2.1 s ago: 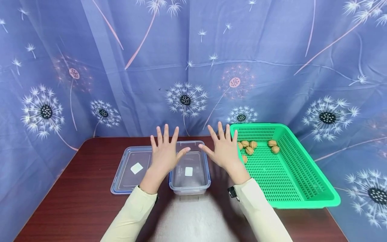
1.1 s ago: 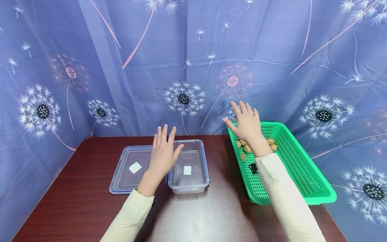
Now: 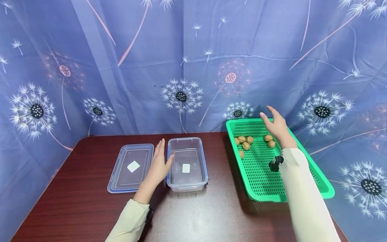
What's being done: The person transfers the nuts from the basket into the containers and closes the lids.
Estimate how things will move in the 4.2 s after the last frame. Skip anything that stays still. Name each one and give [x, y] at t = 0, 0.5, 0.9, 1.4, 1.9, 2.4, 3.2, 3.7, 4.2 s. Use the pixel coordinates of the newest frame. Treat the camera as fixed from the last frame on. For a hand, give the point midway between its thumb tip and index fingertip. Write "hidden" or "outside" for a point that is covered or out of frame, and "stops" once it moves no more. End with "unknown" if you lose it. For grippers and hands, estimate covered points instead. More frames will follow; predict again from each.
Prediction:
walnut: [272, 144] [272, 144] [272, 144] [272, 144] [270, 144] [271, 144] [269, 138] [267, 130] [264, 123]
left hand: [170, 147] [170, 153] [169, 156] stops
right hand: [267, 109] [275, 121] [276, 130] [275, 135] [273, 141] [272, 143] [272, 136] [270, 127] [266, 120]

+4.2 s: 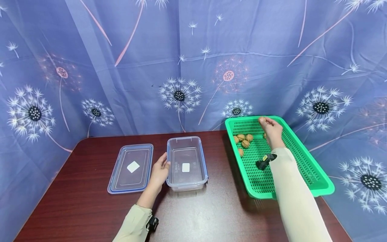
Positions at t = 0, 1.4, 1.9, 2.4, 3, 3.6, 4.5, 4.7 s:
walnut: [262, 120] [231, 105] [216, 106] [201, 114] [188, 128] [184, 144] [180, 162] [178, 164]
right hand: [265, 118] [233, 103] [218, 105] [202, 112] [189, 127] [185, 143] [180, 161] [179, 163]

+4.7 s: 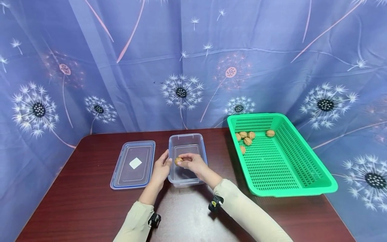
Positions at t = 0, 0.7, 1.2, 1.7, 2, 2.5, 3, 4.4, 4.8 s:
walnut: [178, 161] [178, 169] [181, 171] stops
right hand: [180, 160] [178, 169] [179, 167] [181, 146] [188, 132] [210, 115] [243, 107] [273, 131] [269, 133]

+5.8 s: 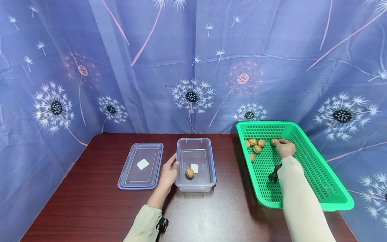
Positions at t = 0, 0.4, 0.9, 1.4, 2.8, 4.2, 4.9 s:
walnut: [275, 143] [275, 143] [272, 135] [267, 127] [236, 111] [200, 138] [190, 155]
right hand: [280, 140] [279, 140] [277, 134] [272, 125] [239, 110] [204, 138] [193, 153]

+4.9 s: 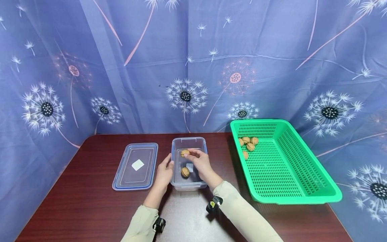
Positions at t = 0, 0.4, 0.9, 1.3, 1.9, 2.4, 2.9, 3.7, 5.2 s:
walnut: [185, 154] [183, 156] [183, 160] [183, 163] stops
right hand: [188, 152] [185, 155] [185, 158] [185, 161] [186, 158] [189, 141] [201, 123] [239, 109] [259, 137]

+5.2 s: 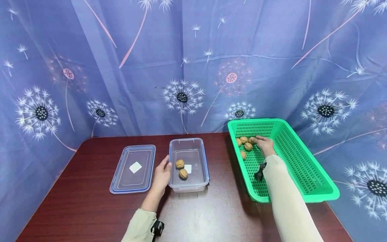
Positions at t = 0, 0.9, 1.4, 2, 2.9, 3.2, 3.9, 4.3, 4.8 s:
walnut: [252, 141] [253, 141] [253, 138] [249, 127] [241, 115] [232, 110] [209, 114] [198, 123] [187, 135]
right hand: [257, 137] [256, 139] [257, 136] [253, 126] [244, 114] [235, 110] [211, 114] [200, 122] [190, 134]

